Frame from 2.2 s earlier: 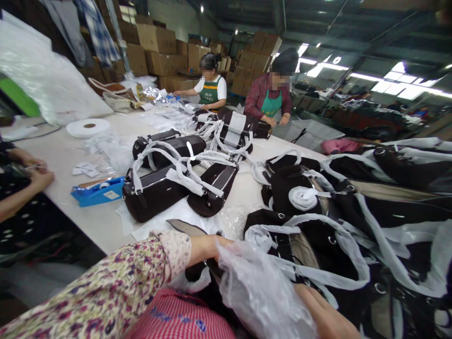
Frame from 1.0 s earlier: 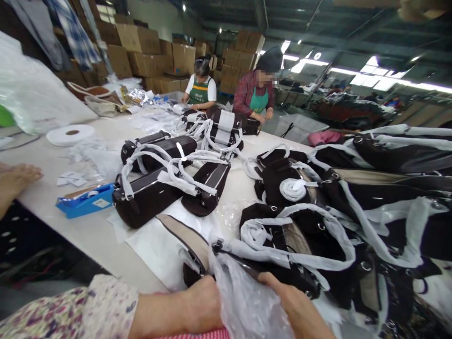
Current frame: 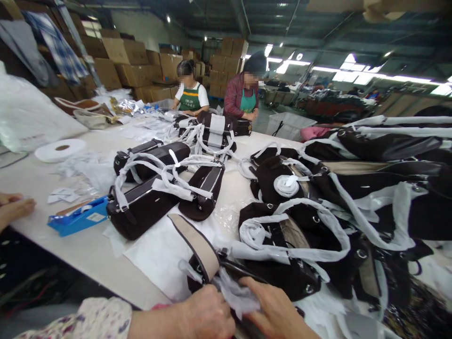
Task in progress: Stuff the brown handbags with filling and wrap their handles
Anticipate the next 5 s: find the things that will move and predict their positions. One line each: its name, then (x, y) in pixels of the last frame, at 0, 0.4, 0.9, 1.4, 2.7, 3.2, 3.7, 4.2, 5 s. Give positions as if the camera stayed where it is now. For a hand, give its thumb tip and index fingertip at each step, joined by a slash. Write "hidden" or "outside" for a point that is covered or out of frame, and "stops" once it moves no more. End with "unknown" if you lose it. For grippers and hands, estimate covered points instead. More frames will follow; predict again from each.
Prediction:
dark brown handbag: (230, 287) (240, 301) (234, 296) (232, 301) (241, 305) (239, 309) (237, 307) (234, 305) (237, 308)
clear plastic air-cushion filling: (237, 294) (249, 320) (249, 306) (249, 306) (267, 312) (262, 311) (248, 298) (235, 287) (244, 306)
coiled strap wrapped in white paper: hidden hidden hidden hidden hidden outside (267, 329) (257, 328) (255, 329)
left hand: (231, 328)/(221, 327) (235, 319)/(221, 323) (219, 302)/(215, 304) (209, 303)/(204, 307) (253, 325)/(252, 320) (247, 321)/(240, 322) unknown
right hand: (249, 311)/(235, 281) (223, 281)/(217, 275) (258, 329)/(271, 291) outside/(268, 315) outside outside outside/(285, 333) (267, 327)/(263, 327) outside/(272, 321)

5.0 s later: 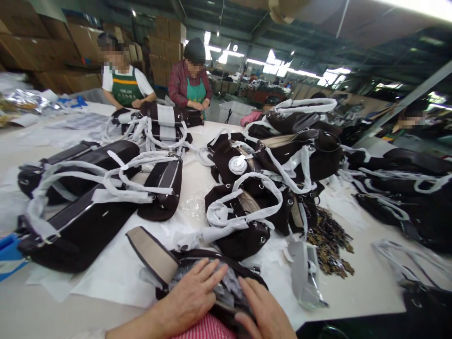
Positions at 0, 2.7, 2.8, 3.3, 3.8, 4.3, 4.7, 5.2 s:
dark brown handbag: (215, 285) (191, 289) (189, 292) (209, 294) (208, 292) (216, 282) (214, 279) (223, 286)
white wrapping paper strip: hidden outside outside outside (151, 337) (151, 337) (179, 310) (210, 337)
left hand: (221, 301)/(211, 300) (164, 299)/(164, 312) (160, 304)/(161, 314) (147, 294)/(152, 299) (167, 290)/(162, 298) (181, 264)/(172, 271) (173, 276)/(170, 279) (202, 275)/(196, 278)
right hand: (247, 308)/(241, 280) (211, 286)/(202, 291) (199, 284)/(190, 289) (236, 271)/(234, 280) unknown

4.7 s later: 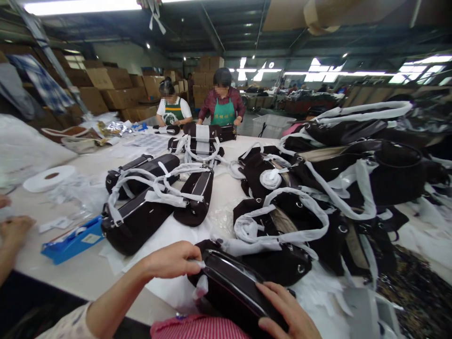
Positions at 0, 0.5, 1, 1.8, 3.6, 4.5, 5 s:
dark brown handbag: (237, 290) (245, 297) (257, 294) (259, 308) hidden (264, 318) (256, 311)
white wrapping paper strip: (201, 285) (223, 301) (285, 282) (336, 335) hidden outside outside
left hand: (198, 272)/(195, 274) (223, 276)/(218, 278) (260, 270)/(247, 281) (233, 310)/(252, 309) unknown
right hand: (263, 320)/(257, 288) (255, 308)/(255, 277) (253, 273)/(249, 282) (276, 302)/(281, 322) unknown

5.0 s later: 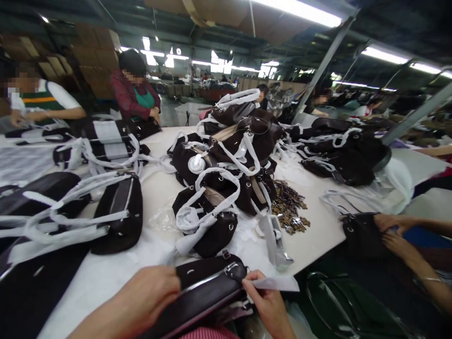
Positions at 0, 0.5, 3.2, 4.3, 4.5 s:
dark brown handbag: (198, 297) (204, 300) (200, 285) (192, 291) (191, 292)
white wrapping paper strip: (274, 283) (263, 278) (288, 298) (281, 293) (278, 289)
left hand: (169, 300)/(171, 314) (236, 280)/(241, 273) (272, 294)/(271, 301) (257, 293)/(245, 262) (250, 292)/(247, 265)
right hand: (244, 278)/(246, 289) (245, 285)/(243, 274) (288, 307)/(281, 284) (258, 287)/(255, 283) (255, 285)/(253, 287)

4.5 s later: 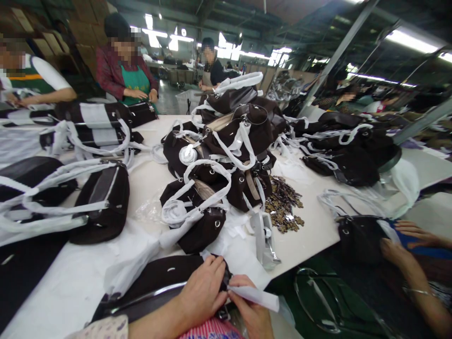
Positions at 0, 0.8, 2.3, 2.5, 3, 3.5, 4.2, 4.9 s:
dark brown handbag: (162, 292) (158, 293) (158, 297) (159, 295) (161, 292) (162, 291) (158, 289) (165, 276)
white wrapping paper strip: (256, 297) (244, 278) (247, 266) (249, 268) (236, 253) (236, 251) (232, 246) (227, 238)
left hand: (226, 296)/(227, 266) (231, 298)/(239, 268) (223, 295)/(225, 262) (222, 284)/(225, 272) (225, 276)/(222, 273) (224, 272)/(222, 269) (218, 264)/(223, 263) (217, 252)/(219, 254)
right hand: (231, 290)/(230, 291) (226, 283)/(224, 284) (235, 266)/(234, 262) (236, 268)/(234, 268) (235, 270)/(236, 253) (227, 263)/(226, 261) (220, 260)/(220, 259) (276, 236)/(277, 247)

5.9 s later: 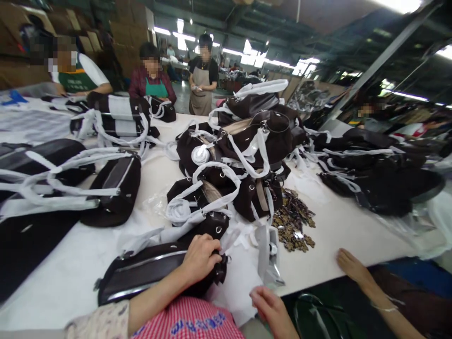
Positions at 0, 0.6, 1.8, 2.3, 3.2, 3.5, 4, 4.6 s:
dark brown handbag: (159, 273) (154, 274) (151, 279) (152, 281) stops
white wrapping paper strip: (223, 250) (222, 246) (224, 254) (236, 264) (237, 264) (237, 266) (240, 267) (233, 254)
left hand: (216, 257)/(218, 257) (216, 258)/(217, 258) (214, 269)/(216, 275) (219, 270)/(220, 259) (217, 284)/(220, 288) (222, 276)/(216, 279) (220, 277)/(218, 275) (228, 271)/(221, 274)

